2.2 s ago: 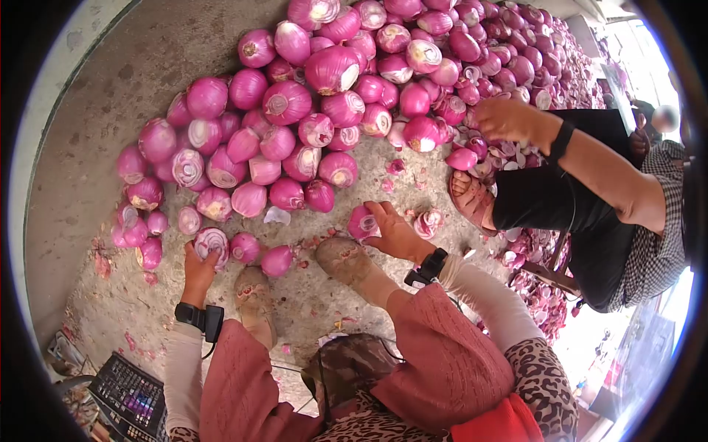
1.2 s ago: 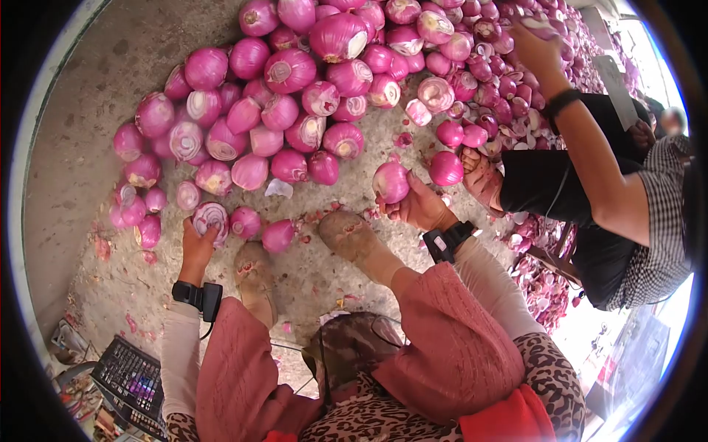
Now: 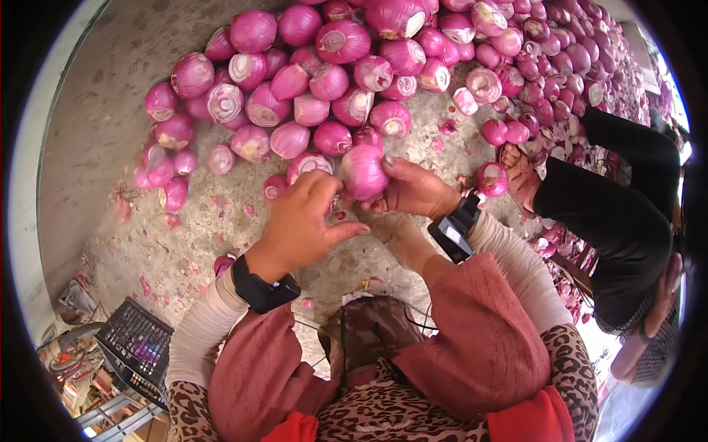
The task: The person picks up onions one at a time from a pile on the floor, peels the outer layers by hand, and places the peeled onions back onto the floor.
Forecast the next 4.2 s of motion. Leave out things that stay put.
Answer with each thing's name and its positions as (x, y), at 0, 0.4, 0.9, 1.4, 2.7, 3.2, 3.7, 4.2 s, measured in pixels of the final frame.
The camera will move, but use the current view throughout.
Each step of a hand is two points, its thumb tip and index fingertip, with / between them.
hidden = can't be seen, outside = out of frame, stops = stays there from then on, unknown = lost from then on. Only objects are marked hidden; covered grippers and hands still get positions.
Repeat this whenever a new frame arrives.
round pink onion with a pale end: (363, 171) (365, 186) (370, 204) (358, 202) (419, 124) hidden hidden hidden
medium light pink onion: (159, 171) (159, 171) (159, 171) (159, 171) (159, 171) (159, 171) (160, 164) (311, 214)
left hand: (345, 207)/(333, 183) (331, 214)/(329, 206) (333, 238)/(335, 224) (338, 217)/(338, 209) (288, 209)/(282, 204) (199, 168)/(185, 158) (174, 161)/(146, 157) (309, 225)/(286, 170)
right hand: (389, 152)/(356, 164) (389, 163)/(354, 174) (383, 185)/(360, 185) (369, 193)/(348, 185) (445, 105)/(417, 105) (392, 134)/(375, 137) (357, 175)/(346, 175) (327, 192)/(305, 188)

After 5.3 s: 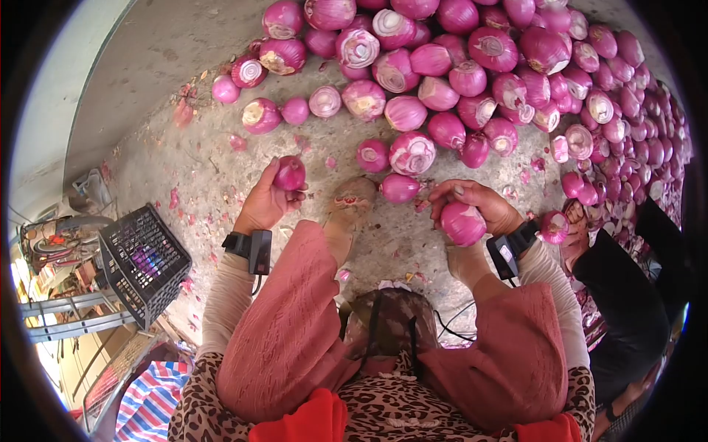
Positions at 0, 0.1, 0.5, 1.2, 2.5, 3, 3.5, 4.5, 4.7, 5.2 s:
medium light pink onion: (462, 223) (459, 224) (437, 223) (461, 229) (482, 213) (579, 130) hidden hidden hidden hidden
small dark magenta onion: (289, 173) (312, 164) (425, 176) (439, 186) (478, 168) (588, 110) hidden hidden hidden hidden
large onion with a yellowish root end: (261, 116) (261, 116) (261, 116) (261, 116) (255, 119) (278, 130) (414, 138) (453, 169) (451, 177) (448, 182)
left hand: (273, 158)/(296, 166) (293, 144)/(322, 159) (413, 165)/(411, 174) (416, 187)/(415, 177) (268, 122)/(237, 110) (277, 122)/(267, 123) (411, 153)/(399, 109) (428, 165)/(430, 143) (424, 171)/(436, 153) (408, 164)/(418, 152)
right hand: (457, 187)/(431, 192) (452, 192)/(424, 183) (424, 196)/(420, 155) (461, 186)/(426, 185) (491, 171)/(463, 165) (607, 119)/(588, 106) (467, 156)/(448, 131) (477, 168)/(445, 143) (471, 174)/(443, 147) (468, 172)/(439, 155)

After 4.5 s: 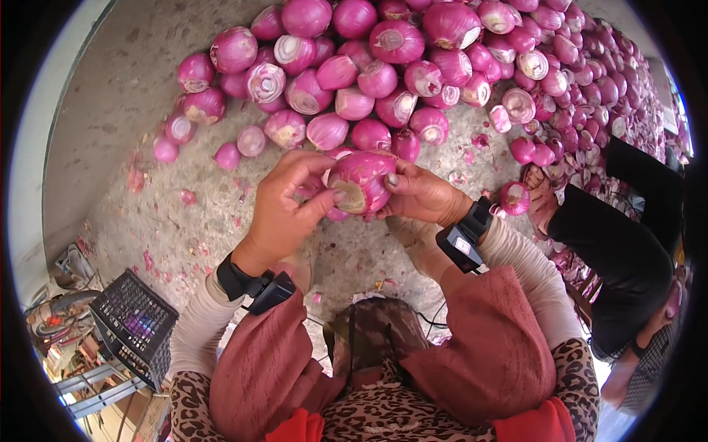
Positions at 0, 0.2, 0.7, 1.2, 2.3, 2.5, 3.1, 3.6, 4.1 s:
large onion with a yellowish root end: (361, 182) (359, 192) (358, 198) (362, 194) (378, 188) (378, 188) (369, 198) (370, 197) (368, 187)
left hand: (336, 185)/(333, 163) (335, 192)/(340, 171) (321, 188)/(325, 174) (336, 191)/(334, 174) (354, 216)/(347, 173) (351, 216)/(347, 173) (352, 209)/(340, 170) (340, 205)/(342, 171) (341, 191)/(337, 171)
right hand: (388, 173)/(359, 155) (382, 181)/(357, 160) (380, 179)/(354, 168) (386, 176)/(357, 167) (415, 163)/(366, 163) (414, 163)/(364, 160) (386, 189)/(359, 160) (381, 184)/(363, 164) (376, 215)/(363, 150)

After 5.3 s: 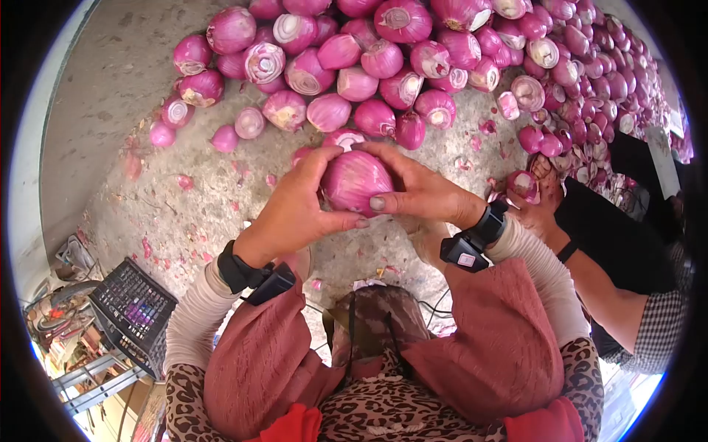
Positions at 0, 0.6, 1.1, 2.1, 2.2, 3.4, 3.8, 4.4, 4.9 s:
large onion with a yellowish root end: (357, 183) (389, 157) (460, 126) hidden hidden hidden hidden hidden hidden
pale onion with a flat cut face: (250, 123) (250, 123) (250, 127) (265, 162) (269, 169) (303, 166) (312, 157) (314, 172) (338, 208)
small smooth pink onion: (225, 138) (225, 138) (225, 138) (225, 138) (225, 138) (225, 138) (225, 138) (226, 133) (264, 149)
left hand: (358, 220)/(339, 143) (283, 143)/(276, 117) (253, 139)/(243, 108) (269, 149)/(283, 153) (267, 146)/(286, 160) (293, 153)/(300, 173) (265, 151)/(261, 147) (234, 141)/(215, 119) (237, 135)/(267, 136)
right hand: (373, 209)/(359, 140) (403, 154)/(391, 125) (485, 117)/(454, 113) (293, 182)/(275, 128) (288, 192)/(266, 138) (332, 130)/(302, 163) (343, 136)/(322, 145) (345, 153)/(324, 151) (330, 180)/(313, 161)

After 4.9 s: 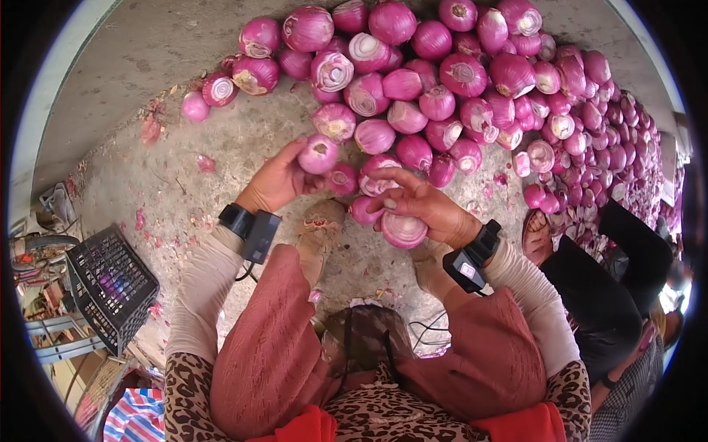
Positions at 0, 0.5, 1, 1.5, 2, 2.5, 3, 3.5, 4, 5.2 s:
pale onion with a flat cut face: (404, 227) (394, 226) (407, 224) (405, 225) (411, 229) (413, 233) (409, 244) (409, 245) (395, 239) (471, 199)
small smooth pink onion: (317, 155) (374, 186) (383, 187) (382, 190) (384, 194) (388, 196) (383, 212) (382, 214) (373, 203) (468, 159)
left hand: (297, 133)/(322, 143) (358, 160)/(366, 183) (358, 167)/(360, 174) (360, 180)/(353, 184) (359, 185)/(359, 194) (358, 191)/(360, 197) (369, 201)/(362, 200) (367, 209)/(357, 210) (356, 200)/(353, 202) (342, 176)/(347, 181)
right hand: (392, 201)/(373, 180) (373, 205)/(371, 161) (405, 174)/(375, 193) (393, 185)/(374, 179) (402, 191)/(375, 188) (402, 196)/(375, 191) (395, 209)/(372, 208) (392, 213)/(373, 202) (378, 208)/(370, 185) (481, 163)/(462, 159)

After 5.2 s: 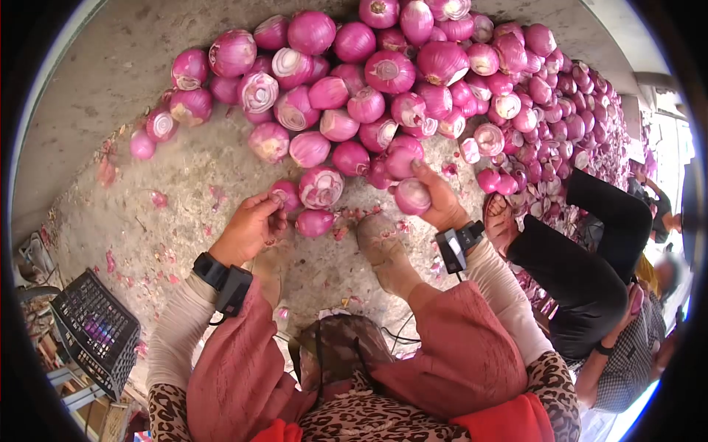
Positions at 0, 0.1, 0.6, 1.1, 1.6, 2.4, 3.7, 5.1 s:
pale onion with a flat cut face: (413, 197) (426, 191) (491, 122) hidden hidden hidden hidden hidden
glossy oval magenta onion: (351, 158) (351, 158) (351, 158) (351, 158) (351, 158) (348, 159) (305, 204) (306, 203)
left hand: (278, 195)/(283, 199) (275, 195)/(280, 199) (269, 195)/(273, 201) (276, 204)/(280, 206) (277, 204)/(282, 205) (279, 208)/(286, 206) (286, 208)/(303, 176) (312, 235)/(300, 169)
right hand: (417, 158)/(398, 157) (431, 154)/(414, 153) (510, 115)/(491, 115) (477, 134)/(466, 130) (387, 176)/(390, 163) (354, 170)/(342, 142) (335, 210)/(340, 182) (346, 207)/(351, 195)

